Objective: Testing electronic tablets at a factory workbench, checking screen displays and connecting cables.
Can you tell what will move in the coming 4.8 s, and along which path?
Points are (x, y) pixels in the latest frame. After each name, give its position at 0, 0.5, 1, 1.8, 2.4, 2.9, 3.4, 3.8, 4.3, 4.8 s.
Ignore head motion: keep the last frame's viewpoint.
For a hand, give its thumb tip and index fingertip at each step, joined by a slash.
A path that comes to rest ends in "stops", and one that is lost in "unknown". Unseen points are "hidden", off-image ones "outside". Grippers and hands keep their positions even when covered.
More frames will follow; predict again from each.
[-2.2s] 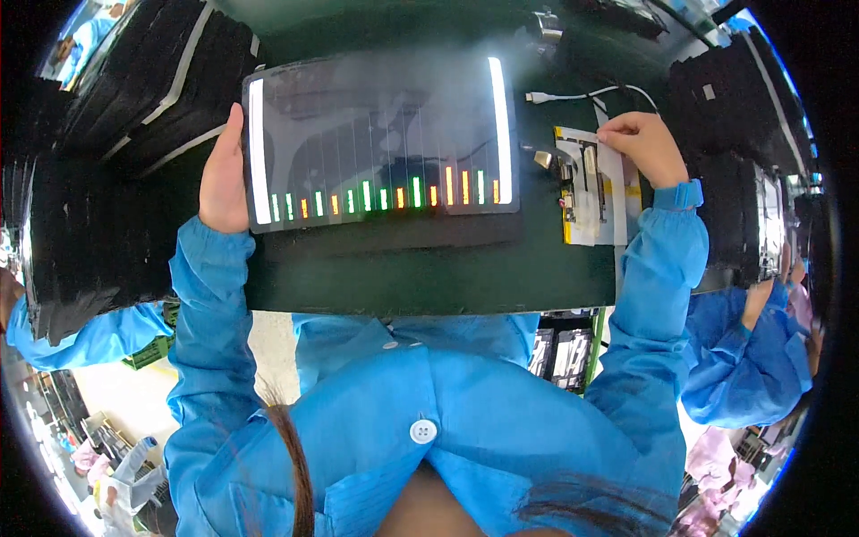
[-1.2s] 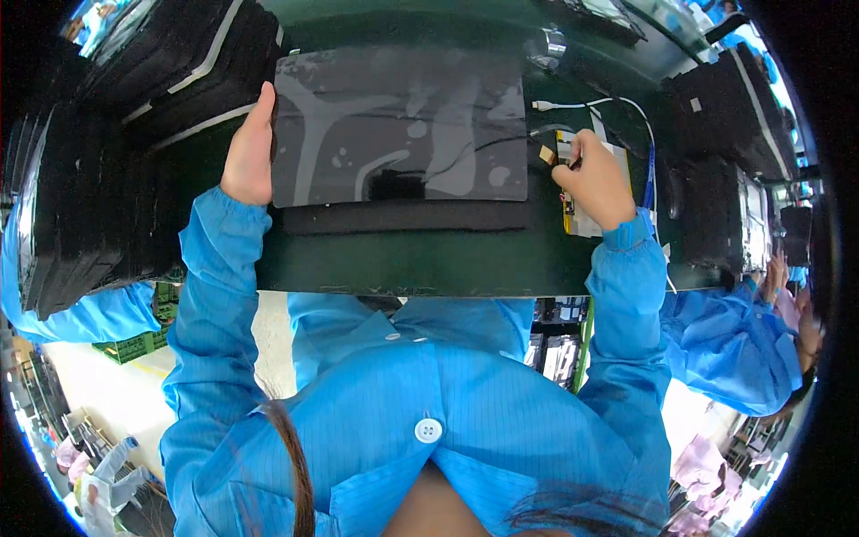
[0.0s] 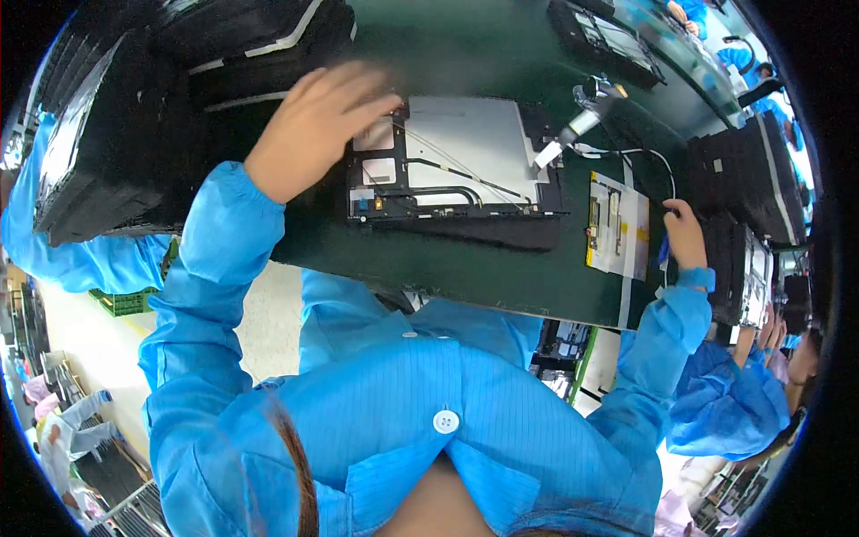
tablet display assembly: (456, 161) (451, 159) (446, 179) (456, 181) (437, 174) (455, 101) outside outside outside outside
black foam pad: (463, 231) (463, 231) (463, 231) (463, 231) (463, 231) (528, 177) (541, 4) (505, 3) outside hidden
blue pen: (664, 247) (662, 192) (613, 200) (676, 197) (651, 212) (651, 212) hidden hidden hidden hidden
left hand: (347, 128)/(390, 107) (515, 247)/(521, 193) (500, 262)/(521, 211) (391, 170)/(377, 133) (349, 201)/(349, 171) (337, 111)/(343, 81) (451, 67)/(455, 69) (483, 97)/(481, 95) (481, 105)/(480, 100) (488, 103)/(492, 95)
right hand: (672, 218)/(675, 201) (634, 163)/(613, 173) (552, 194)/(575, 203) (631, 165)/(640, 174) (531, 234)/(575, 178) (615, 160)/(647, 146) outside (585, 1)/(606, 2) (572, 52)/(603, 47) outside

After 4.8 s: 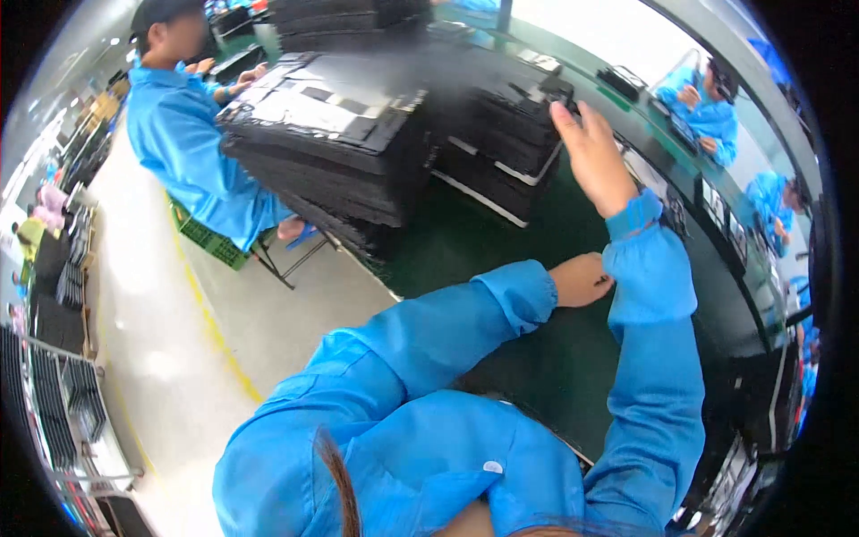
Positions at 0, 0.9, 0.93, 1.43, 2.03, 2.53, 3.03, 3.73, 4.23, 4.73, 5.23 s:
tablet display assembly: (329, 101) (333, 62) (331, 54) (545, 170) (583, 318) (535, 360) (527, 379) (533, 292) (538, 311) (554, 318) (524, 302)
black foam pad: hidden (353, 94) (354, 88) (450, 211) (540, 354) hidden hidden (473, 321) stops
left hand: (611, 289)/(615, 284) (223, 73)/(233, 72) (220, 70)/(229, 66) (370, 203)/(402, 185) (490, 269)/(477, 285) (485, 357)/(496, 355) (489, 372)/(502, 369) (510, 248)/(510, 246) (511, 257)/(462, 250) (529, 263)/(491, 257) (643, 395)/(658, 375)
right hand: (558, 111)/(556, 108) (399, 77)/(406, 63) (403, 77)/(407, 52) (701, 240)/(696, 214) (661, 365)/(655, 352) (627, 365)/(647, 329) (579, 413)/(582, 354) (644, 309)/(642, 301) (680, 322)/(677, 308) (669, 376)/(666, 365) (654, 381)/(654, 365)

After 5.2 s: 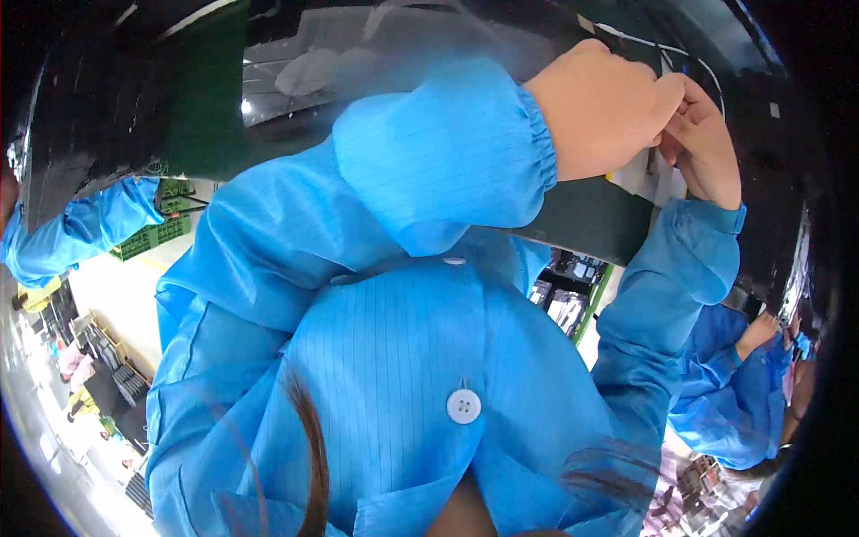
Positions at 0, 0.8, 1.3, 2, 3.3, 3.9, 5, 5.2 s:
left hand: (649, 136)/(663, 96) (604, 120)/(603, 114) (604, 122)/(603, 118) (626, 129)/(627, 104) (611, 100)/(606, 89) (596, 108)/(597, 101) (607, 111)/(614, 94) (485, 60)/(513, 11)
right hand: (662, 109)/(649, 80) (638, 119)/(638, 108) (628, 130)/(631, 124) (629, 128)/(636, 122) (647, 105)/(639, 81) (643, 102)/(635, 87) (626, 115)/(632, 98) (672, 119)/(671, 109)

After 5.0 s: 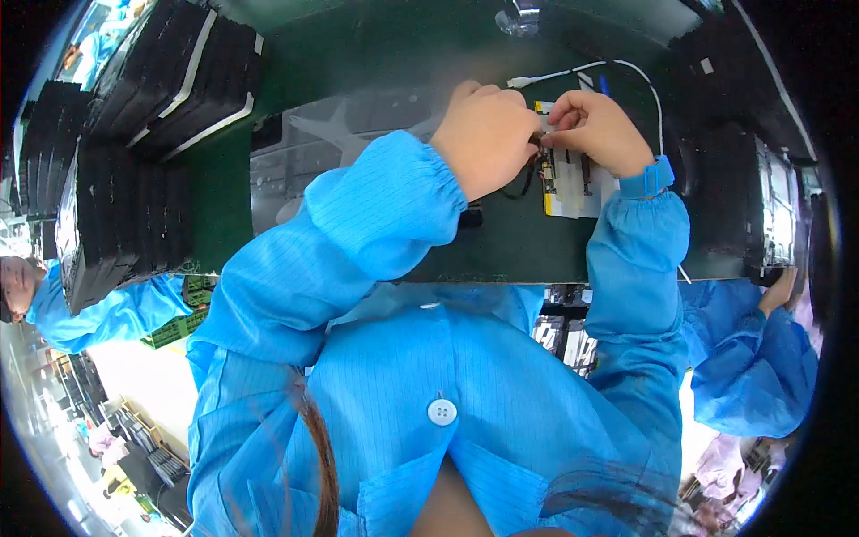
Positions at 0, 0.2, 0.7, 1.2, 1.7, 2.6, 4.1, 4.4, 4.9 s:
tablet display assembly: (356, 145) (356, 145) (387, 160) (383, 150) (389, 132) (406, 141) (405, 128) (411, 122) (404, 128)
left hand: (525, 150)/(529, 131) (402, 151)/(412, 104) (263, 169)/(262, 148) (220, 158)/(240, 127) (255, 84)/(282, 75) (298, 84)/(319, 73) (286, 77)/(308, 73) (284, 73)/(322, 68) (283, 71)/(325, 68)
right hand: (549, 143)/(552, 125) (592, 128)/(590, 118) (607, 141)/(595, 119) (585, 135)/(582, 115) (585, 132)/(582, 121) (412, 482)/(379, 514) (325, 223)/(332, 214) (367, 222)/(363, 212) outside/(253, 494)

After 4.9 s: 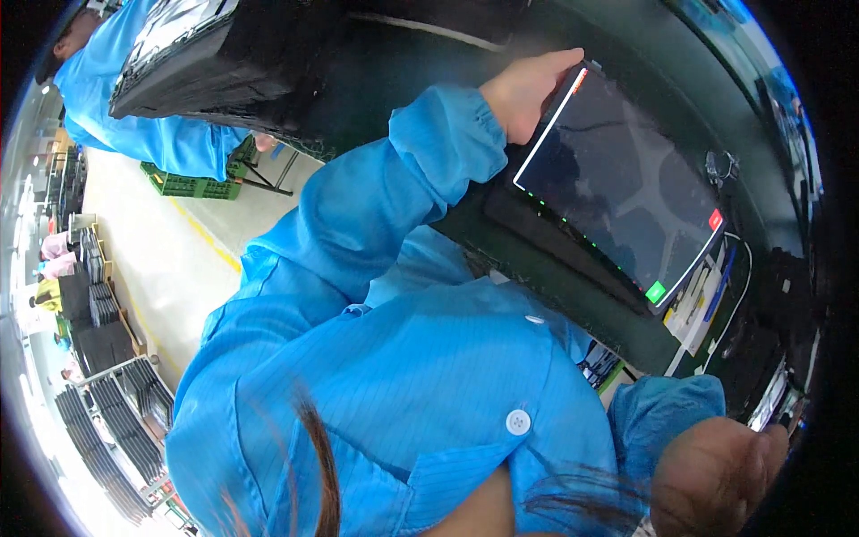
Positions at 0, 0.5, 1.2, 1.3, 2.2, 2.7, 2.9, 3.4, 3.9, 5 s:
tablet display assembly: (620, 185) (621, 182) (606, 172) (606, 173) (615, 178) (623, 181) (617, 182) (615, 184) (619, 193) (609, 196)
left hand: (572, 55)/(605, 88) (573, 57)/(606, 93) (561, 53)/(575, 71) (561, 51)/(577, 70) (587, 112)/(589, 94) (583, 72)/(603, 87) (557, 40)/(593, 69) (558, 49)/(596, 77) (573, 86)/(596, 82) (576, 68)/(589, 82)
right hand: (710, 520)/(747, 466) (732, 475)/(780, 403) (601, 61)/(599, 30) (600, 58)/(599, 31) (590, 211)/(591, 148) (641, 260)/(638, 235) (657, 183)/(653, 127) (707, 248)/(707, 230) (686, 250)/(705, 230) (703, 213)/(691, 220)

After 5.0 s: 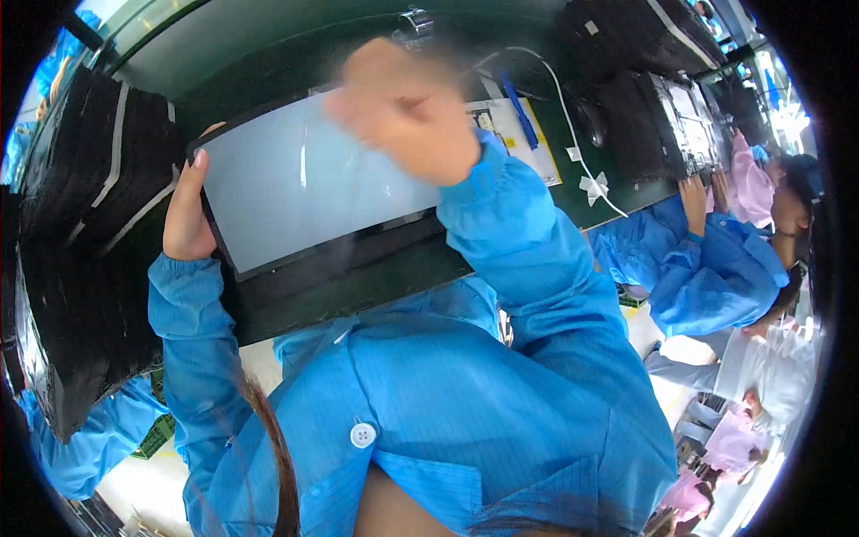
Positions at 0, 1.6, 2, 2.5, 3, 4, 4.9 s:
blue pen: (519, 111) (519, 111) (519, 111) (519, 111) (519, 111) hidden (432, 65)
tablet display assembly: (329, 181) (317, 169) (331, 159) (335, 155) (323, 164) (311, 166) (307, 162)
left hand: (201, 148)/(230, 133) (193, 148)/(232, 119) (197, 148)/(231, 120) (200, 149)/(232, 123) (195, 144)/(233, 115) (184, 148)/(220, 119) (178, 148)/(213, 121)
right hand: (330, 132)/(349, 139) (397, 177)/(380, 144) (430, 190)/(435, 135) (394, 248)/(391, 245) (466, 209)/(473, 207) (458, 123)/(448, 114) (441, 67)/(429, 54)

